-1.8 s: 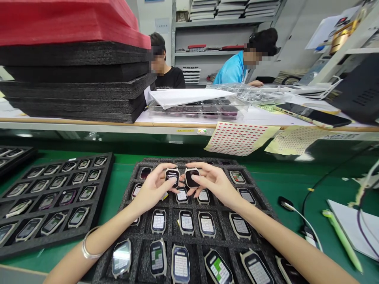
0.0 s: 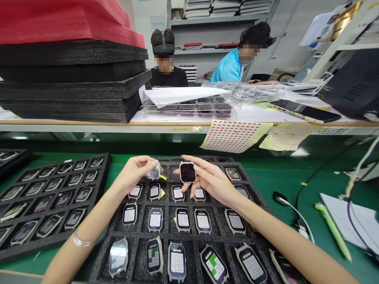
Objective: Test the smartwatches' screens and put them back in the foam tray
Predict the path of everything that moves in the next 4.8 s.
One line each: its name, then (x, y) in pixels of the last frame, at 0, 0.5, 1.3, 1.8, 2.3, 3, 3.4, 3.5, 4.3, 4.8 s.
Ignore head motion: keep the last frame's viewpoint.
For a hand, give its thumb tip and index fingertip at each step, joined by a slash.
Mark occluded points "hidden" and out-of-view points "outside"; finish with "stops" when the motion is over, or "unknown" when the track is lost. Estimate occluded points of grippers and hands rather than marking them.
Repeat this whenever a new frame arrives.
silver smartwatch body: (187, 172) (187, 173) (190, 173) (193, 175) (196, 180) (185, 183) stops
silver smartwatch body with yellow tab: (153, 170) (156, 181) (158, 177) (159, 178) (160, 180) (159, 181) stops
left hand: (159, 161)/(159, 166) (163, 166)/(167, 167) (169, 179)/(168, 165) (170, 182)/(169, 166) (172, 186)/(171, 173) (167, 184)/(170, 174) (164, 185)/(169, 177) stops
right hand: (194, 168)/(183, 155) (194, 169)/(182, 156) (197, 167)/(184, 157) (200, 168)/(187, 158) (205, 176)/(193, 161) (192, 181)/(177, 169) (190, 182)/(176, 168) (190, 182)/(177, 168) (189, 182)/(177, 171) (190, 182)/(177, 172)

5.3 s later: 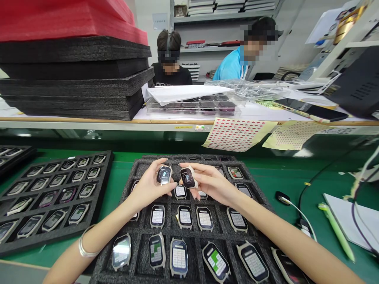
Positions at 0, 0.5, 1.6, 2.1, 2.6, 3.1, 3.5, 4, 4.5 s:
silver smartwatch body: (188, 177) (191, 176) (191, 178) (194, 181) (195, 178) stops
silver smartwatch body with yellow tab: (164, 174) (167, 173) (162, 179) (163, 183) (162, 177) (163, 175) (166, 179) stops
left hand: (176, 183)/(169, 160) (176, 184)/(170, 163) (170, 183)/(171, 175) (171, 185)/(170, 180) (172, 178)/(167, 158) (168, 179)/(171, 165) (171, 183)/(174, 168) (173, 183)/(177, 168) (174, 185)/(178, 168)
right hand: (193, 175)/(181, 164) (194, 173)/(183, 160) (197, 179)/(185, 163) (202, 185)/(186, 167) (201, 179)/(187, 164) (197, 175)/(186, 161) (196, 177)/(185, 163) stops

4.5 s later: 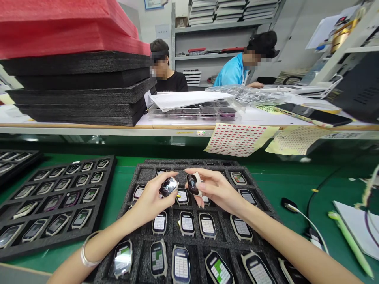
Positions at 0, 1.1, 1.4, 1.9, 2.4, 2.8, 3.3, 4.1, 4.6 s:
left hand: (176, 191)/(179, 173) (174, 187)/(176, 171) (174, 186)/(176, 171) (176, 186)/(173, 169) (177, 187)/(173, 170) (172, 191)/(174, 172) (172, 183)/(174, 170) (171, 176)/(172, 172) (169, 192)/(172, 175)
right hand: (196, 185)/(185, 171) (195, 186)/(183, 172) (195, 186)/(183, 172) (195, 182)/(183, 167) (196, 174)/(186, 168) (197, 177)/(187, 163) (196, 178)/(188, 164) (198, 177)/(189, 164) (201, 179)/(189, 166)

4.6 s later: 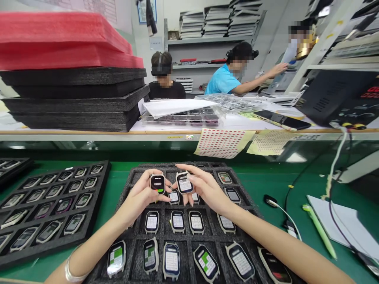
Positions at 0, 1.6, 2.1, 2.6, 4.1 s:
silver smartwatch body: (184, 182) hidden hidden (201, 203) (203, 214)
silver smartwatch body with yellow tab: (157, 184) hidden hidden hidden (172, 215)

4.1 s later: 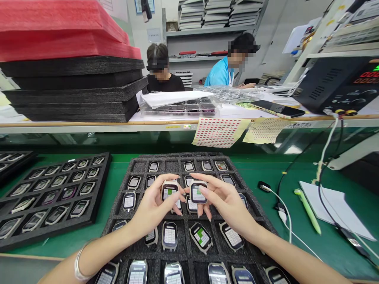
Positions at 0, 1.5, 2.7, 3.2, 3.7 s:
silver smartwatch body: (153, 166) (153, 166) hidden (168, 158) (170, 177)
silver smartwatch body: (198, 192) (171, 165) (175, 169) stops
silver smartwatch body with yellow tab: (170, 192) (144, 160) hidden hidden (140, 167)
silver smartwatch body: (189, 166) hidden (183, 168) (190, 167) (194, 178)
left hand: (180, 192)/(179, 177) (148, 165)/(146, 155) unknown
right hand: (199, 189)/(190, 174) (170, 170)/(169, 160) (186, 177)/(192, 171) (200, 180)/(202, 159) (199, 171)/(194, 164)

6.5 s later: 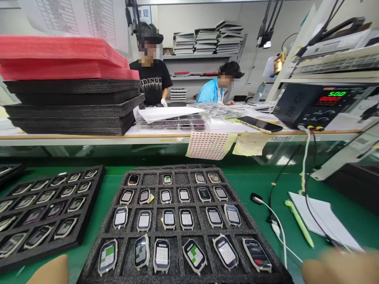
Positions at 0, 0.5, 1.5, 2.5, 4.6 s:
silver smartwatch body: hidden (112, 187) (162, 199) (161, 198) (144, 180)
silver smartwatch body: hidden (180, 194) (186, 197) (183, 201) (180, 179)

